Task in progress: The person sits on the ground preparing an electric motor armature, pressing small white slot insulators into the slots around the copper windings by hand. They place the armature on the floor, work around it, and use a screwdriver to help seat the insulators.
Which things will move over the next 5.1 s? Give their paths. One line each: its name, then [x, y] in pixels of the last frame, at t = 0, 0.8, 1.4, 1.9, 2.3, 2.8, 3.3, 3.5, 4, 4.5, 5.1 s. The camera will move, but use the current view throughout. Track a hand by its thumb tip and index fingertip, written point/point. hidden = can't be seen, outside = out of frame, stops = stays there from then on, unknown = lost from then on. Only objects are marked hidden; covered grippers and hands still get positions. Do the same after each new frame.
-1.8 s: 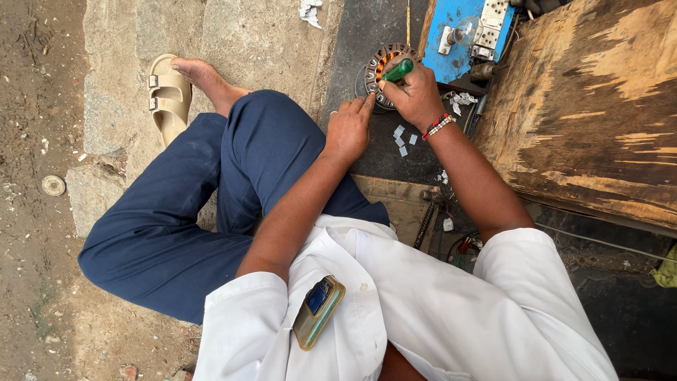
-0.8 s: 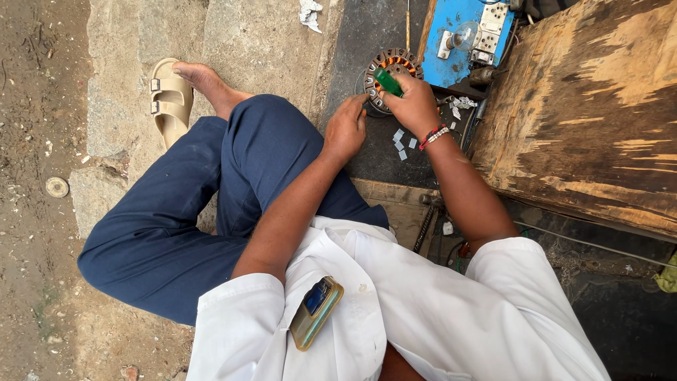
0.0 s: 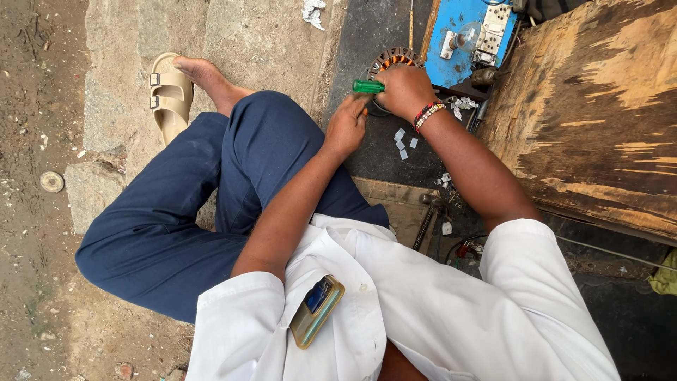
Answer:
green-handled screwdriver: [372, 87] [374, 89] [445, 52] [419, 71] [411, 65] [413, 66] [408, 67] [409, 67] [404, 65] [395, 59] [399, 62]
left hand: [363, 114]/[372, 95] [362, 109]/[371, 93] [363, 106]/[364, 92] [382, 112]/[364, 81] [383, 111]/[363, 78] stops
right hand: [381, 92]/[384, 91] [383, 92]/[387, 90] [421, 57]/[423, 74] [395, 70]/[395, 72] [386, 67]/[389, 73] [386, 71]/[390, 76] [382, 71]/[390, 78] [382, 69]/[389, 77] [379, 67]/[384, 75] stops

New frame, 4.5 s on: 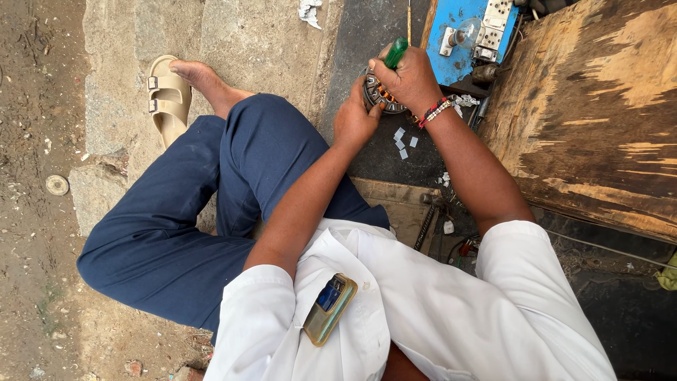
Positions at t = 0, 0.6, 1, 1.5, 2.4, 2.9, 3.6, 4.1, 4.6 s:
green-handled screwdriver: [394, 57] [397, 60] [398, 66] [388, 72] [394, 71] [405, 91] [404, 85] [403, 64] [388, 63]
right hand: [372, 60]/[382, 75] [375, 64]/[384, 73] [375, 71]/[382, 73] [366, 83]/[376, 81] [372, 79]/[379, 78] [381, 89]/[387, 88] [381, 80]/[384, 84] [378, 61]/[383, 71] [366, 63]/[371, 71]

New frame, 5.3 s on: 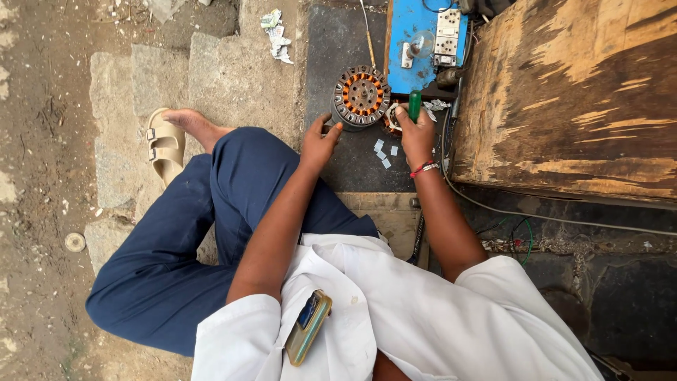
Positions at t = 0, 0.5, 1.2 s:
green-handled screwdriver: [414, 110] [402, 103] [399, 100]
left hand: [343, 121]/[330, 108] [338, 104]/[325, 94] [341, 98]/[329, 86]
right hand: [399, 105]/[399, 107] [387, 101]/[386, 100] [381, 101]/[384, 100]

